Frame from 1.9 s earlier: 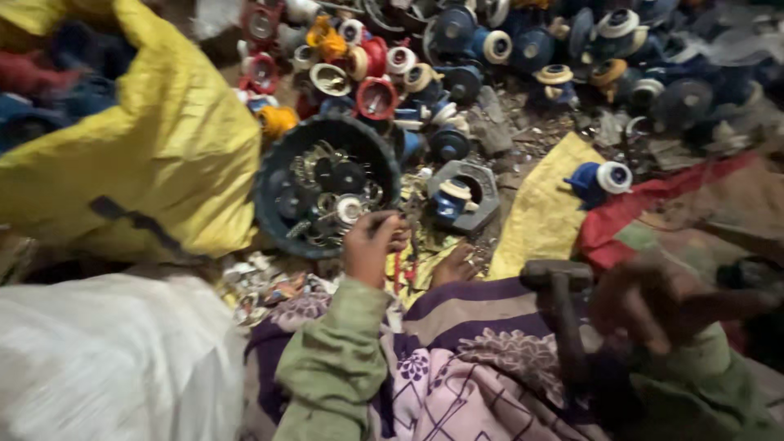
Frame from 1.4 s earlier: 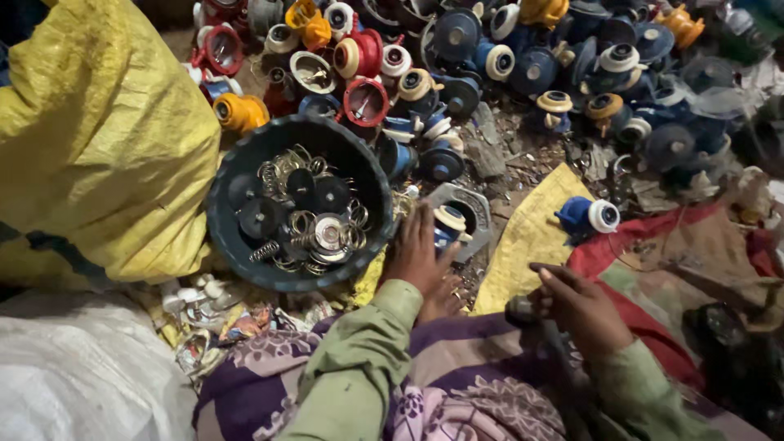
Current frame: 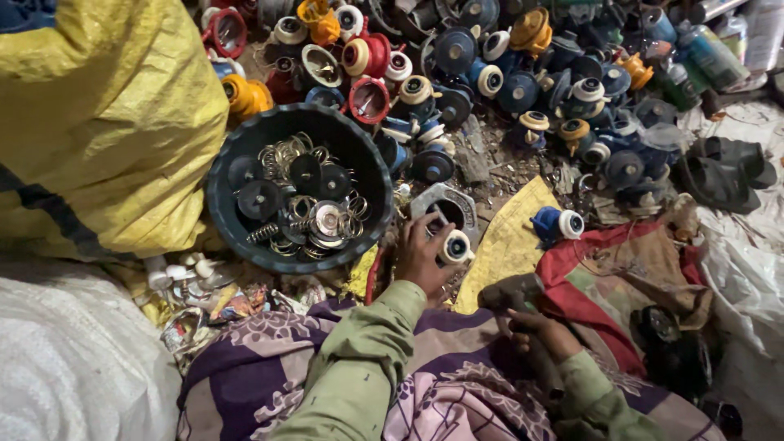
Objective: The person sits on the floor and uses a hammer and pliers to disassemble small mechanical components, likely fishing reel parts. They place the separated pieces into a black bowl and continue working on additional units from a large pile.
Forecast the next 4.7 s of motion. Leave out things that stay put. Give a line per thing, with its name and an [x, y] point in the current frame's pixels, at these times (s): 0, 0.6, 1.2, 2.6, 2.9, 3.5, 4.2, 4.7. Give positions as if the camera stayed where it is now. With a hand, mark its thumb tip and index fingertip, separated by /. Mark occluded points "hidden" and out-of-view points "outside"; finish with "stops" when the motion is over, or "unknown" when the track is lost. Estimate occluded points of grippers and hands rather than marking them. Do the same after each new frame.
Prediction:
metal hammer: [519, 311] [522, 315] [561, 259] [573, 269] [506, 257] [484, 264] [519, 258] [517, 293]
blue regulator part with cream cap: [452, 246] [446, 245] [447, 246] [446, 248] [443, 249] [441, 253] [442, 251] [429, 241]
left hand: [458, 266]/[448, 228] [461, 263]/[440, 228] [464, 266]/[444, 227] [461, 267]/[445, 233] [459, 269]/[440, 233] [455, 273]/[436, 231] [455, 271]/[433, 233] [418, 233]/[423, 230]
right hand: [519, 317]/[512, 318] [522, 312]/[519, 315] [540, 311]/[565, 262] [531, 316]/[545, 274] [496, 305]/[513, 266] [478, 313]/[492, 273] [504, 305]/[522, 266] [504, 292]/[504, 297]

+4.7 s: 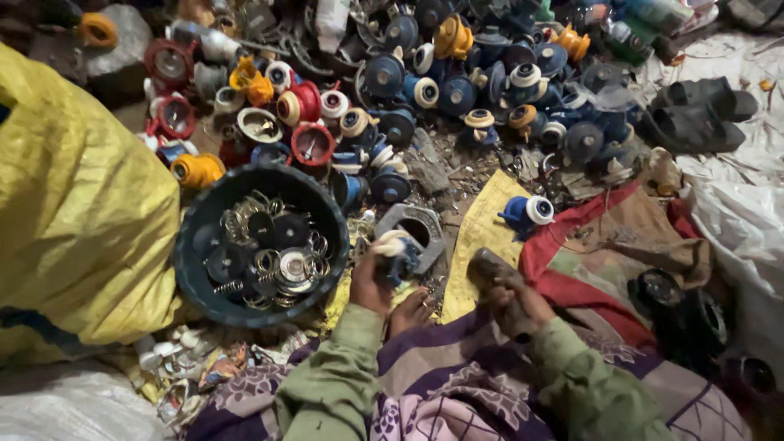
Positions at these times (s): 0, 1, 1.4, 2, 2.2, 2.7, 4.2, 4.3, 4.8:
metal hammer: [500, 282] [505, 290] [501, 289] [502, 290] [500, 291] [505, 280] [467, 245] [489, 232] [467, 235]
blue regulator part with cream cap: [396, 254] [419, 245] [412, 251] stops
left hand: [384, 249]/[391, 243] [421, 270]/[408, 225] [404, 269]/[394, 277] [402, 259]/[404, 267] [406, 261]/[405, 270] [405, 263]/[408, 274] [385, 253]/[381, 249] [383, 252]/[372, 236] unknown
right hand: [492, 281]/[493, 287] [492, 285]/[493, 289] [489, 283]/[491, 287] [490, 285]/[486, 288] [486, 283]/[489, 288] [498, 291]/[493, 285] [469, 286]/[481, 246] [478, 281]/[496, 239] [468, 279]/[478, 238]

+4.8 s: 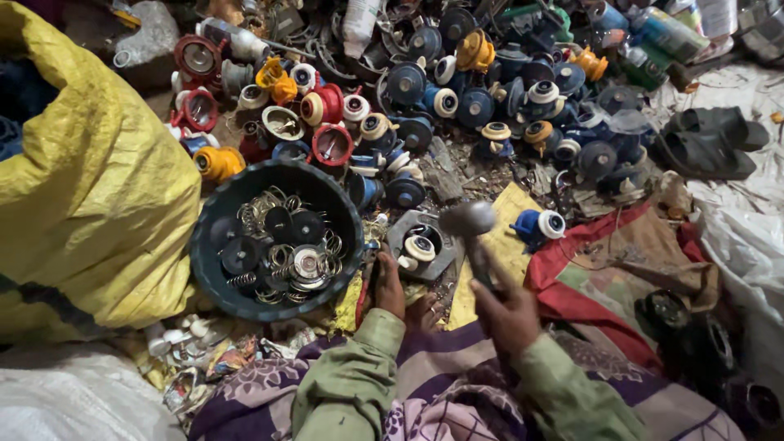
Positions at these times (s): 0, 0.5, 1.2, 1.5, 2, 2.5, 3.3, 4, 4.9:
metal hammer: [475, 243] [438, 251] [449, 236] [455, 241] [437, 251] [688, 157] [703, 172] [606, 186] [760, 129]
right hand: [475, 286]/[485, 246] [444, 285]/[452, 255] [463, 270]/[467, 246] [463, 285]/[469, 250] [445, 281]/[458, 247] [614, 235]/[644, 204] [591, 260]/[606, 231] [568, 266]/[571, 259] [651, 231]/[647, 232]

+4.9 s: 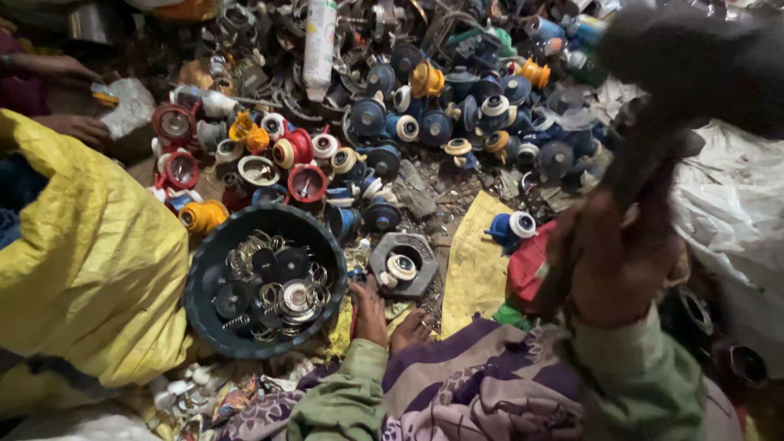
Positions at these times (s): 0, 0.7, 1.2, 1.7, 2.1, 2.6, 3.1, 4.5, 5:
metal hammer: [668, 110] [515, 214] [476, 272] [478, 275] [450, 248] stops
right hand: [585, 217]/[583, 218] [508, 267]/[521, 226] [483, 304]/[482, 267] [486, 292]/[498, 270] [444, 307]/[448, 269] [352, 256]/[349, 251] [352, 252]/[343, 234] [403, 232]/[397, 226] [400, 236]/[396, 229]

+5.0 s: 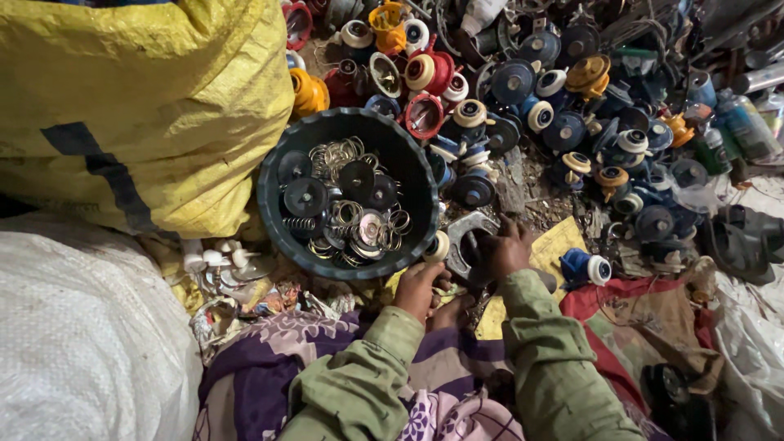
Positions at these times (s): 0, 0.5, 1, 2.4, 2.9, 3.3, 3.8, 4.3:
left hand: [438, 264]/[445, 276] [438, 265]/[444, 275] [437, 263]/[442, 272] [436, 267]/[442, 275] [439, 265]/[444, 276] [441, 265]/[444, 277] [428, 256]/[443, 261] [405, 267]/[422, 276]
right hand: [482, 250]/[482, 240] [476, 249]/[467, 246] [463, 249]/[458, 241] [467, 261]/[457, 248] [455, 258]/[458, 251] [467, 249]/[468, 240] [489, 267]/[488, 255] [535, 358]/[538, 345]

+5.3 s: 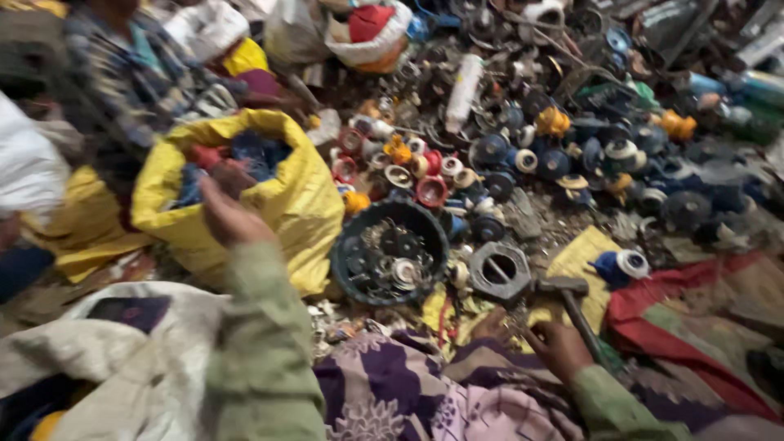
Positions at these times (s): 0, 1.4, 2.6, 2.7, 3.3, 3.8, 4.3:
blue regulator part with cream cap: [458, 274] [493, 309] [546, 269] [535, 284] [492, 309] stops
left hand: [205, 183]/[227, 171] [493, 314]/[482, 292] [485, 298]/[490, 295] [488, 304]/[492, 305] [478, 305]/[478, 290] [464, 285]/[491, 298] [471, 287]/[481, 301]
right hand: [525, 328]/[531, 327] [524, 308]/[527, 308] [561, 291]/[562, 285] [549, 295]/[552, 291] [511, 312]/[508, 313] [503, 322]/[500, 338] [502, 329]/[503, 336]

